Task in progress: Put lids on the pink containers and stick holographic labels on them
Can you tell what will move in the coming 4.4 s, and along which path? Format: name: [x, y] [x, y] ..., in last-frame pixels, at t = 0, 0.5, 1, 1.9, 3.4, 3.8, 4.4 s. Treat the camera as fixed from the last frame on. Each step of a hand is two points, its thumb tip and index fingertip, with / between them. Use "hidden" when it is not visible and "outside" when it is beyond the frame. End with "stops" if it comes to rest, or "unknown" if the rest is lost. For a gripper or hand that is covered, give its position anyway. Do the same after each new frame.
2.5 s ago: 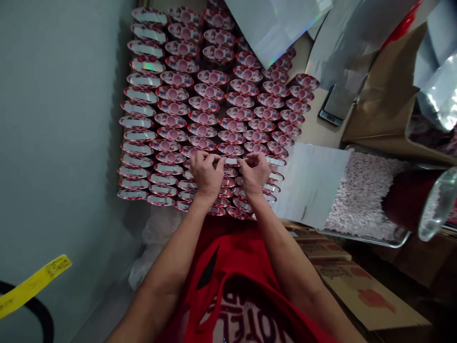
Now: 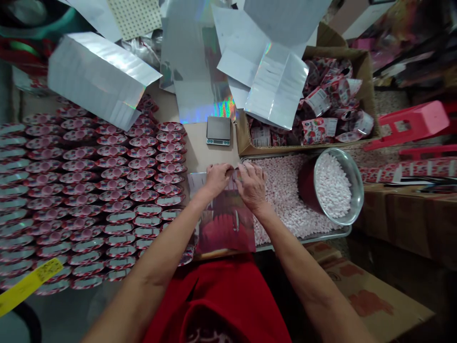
holographic label strip: hidden hidden hidden [228, 192] [177, 189] [169, 190] [167, 190]
left hand: [231, 172]/[234, 172] [230, 171]/[233, 173] [232, 171]/[235, 174] [211, 176]/[228, 188] [157, 189]/[157, 191] [143, 193]/[140, 193] [138, 219]/[145, 223]
right hand: [238, 179]/[238, 165] [241, 190]/[235, 174] [241, 185]/[239, 171] [241, 193]/[246, 199] [173, 190]/[180, 193] unknown

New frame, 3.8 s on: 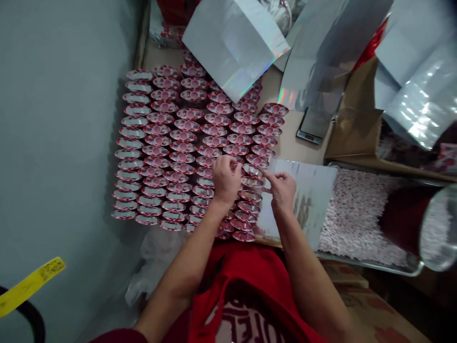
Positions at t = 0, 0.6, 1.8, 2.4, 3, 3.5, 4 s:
holographic label sheet: [303, 202] [303, 202] [303, 202] [303, 202] [303, 202] [311, 199] [341, 208]
holographic label strip: hidden [236, 188] [237, 181] [232, 171] [252, 168] [240, 170] [240, 170]
left hand: [239, 167]/[237, 166] [243, 191]/[239, 195] [228, 178]/[226, 182] [224, 167]/[222, 170] [249, 164]/[247, 162] [289, 190]/[289, 180] [321, 199]/[306, 184]

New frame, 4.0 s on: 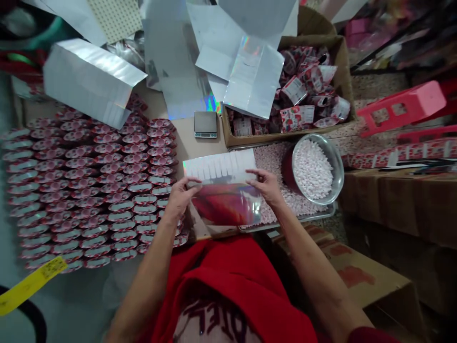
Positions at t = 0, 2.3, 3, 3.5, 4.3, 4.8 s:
holographic label sheet: [223, 188] [158, 218] [145, 225] [139, 224] stops
holographic label strip: hidden hidden hidden [77, 221] [79, 236] [94, 225]
right hand: [248, 181]/[249, 173] [126, 221]/[116, 216] [112, 240]/[121, 241] [60, 228]/[86, 220] [75, 237]/[93, 237] [99, 221]/[111, 220]

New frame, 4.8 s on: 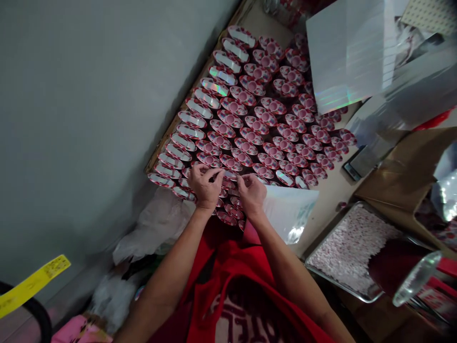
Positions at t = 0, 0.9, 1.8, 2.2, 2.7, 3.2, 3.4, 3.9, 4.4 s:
holographic label sheet: [284, 213] [284, 213] [284, 213] [284, 213] [284, 213] [285, 219] [291, 220] [287, 217] [283, 207]
left hand: [223, 170]/[220, 170] [218, 168]/[208, 164] [224, 164]/[221, 166] [223, 156]/[220, 159] [223, 154]/[214, 149] [265, 193]/[268, 185] [270, 189]/[272, 188] [264, 186]/[266, 188] [249, 192]/[248, 193]
right hand: [239, 176]/[240, 180] [237, 174]/[247, 173] [240, 168]/[250, 166] [237, 164]/[247, 162] [241, 165]/[248, 162] [285, 195]/[282, 184] [283, 193]/[280, 181] [274, 208]/[269, 200] [284, 225]/[280, 224]

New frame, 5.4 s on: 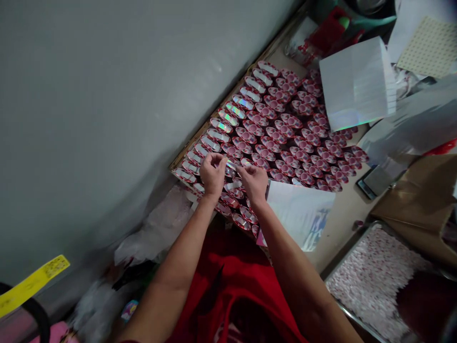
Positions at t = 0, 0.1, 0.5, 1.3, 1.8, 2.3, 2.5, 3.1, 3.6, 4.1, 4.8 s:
holographic label strip: hidden hidden hidden hidden [231, 165] [232, 151] stops
left hand: [226, 159]/[221, 157] [225, 157]/[216, 147] [225, 157]/[219, 148] [221, 158]/[219, 161] [227, 160]/[224, 165] [226, 146]/[222, 147] [226, 147]/[222, 147] [225, 146]/[215, 137] [286, 188]/[287, 184] [289, 185]/[287, 187] [287, 178]/[285, 189]
right hand: [238, 167]/[239, 176] [237, 164]/[238, 172] [238, 163]/[239, 171] [241, 156]/[249, 163] [236, 158]/[247, 160] [240, 152]/[246, 149] [239, 152]/[246, 149] [243, 151]/[248, 151] [302, 191]/[300, 181] [299, 209]/[295, 203] [314, 192]/[309, 197]

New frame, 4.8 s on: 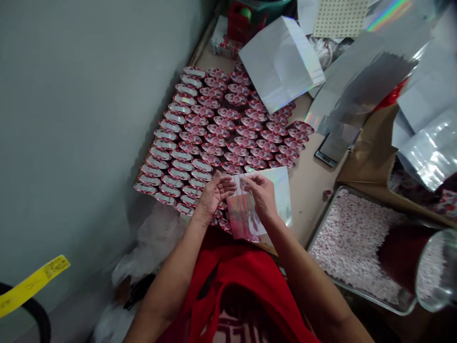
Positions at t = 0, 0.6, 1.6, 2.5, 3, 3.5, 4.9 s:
holographic label strip: [239, 183] [240, 183] [201, 166] [189, 149] [190, 149] [188, 149] hidden
left hand: [218, 170]/[230, 179] [245, 189]/[236, 188] [197, 170]/[196, 169] [182, 146]/[182, 148] [182, 144]/[181, 146] [180, 143]/[171, 136] [204, 154]/[203, 157]
right hand: [243, 177]/[245, 182] [244, 173]/[246, 176] [209, 165]/[213, 170] [197, 149]/[199, 153] [198, 149]/[201, 153] [198, 151]/[206, 149] [216, 159]/[222, 158]

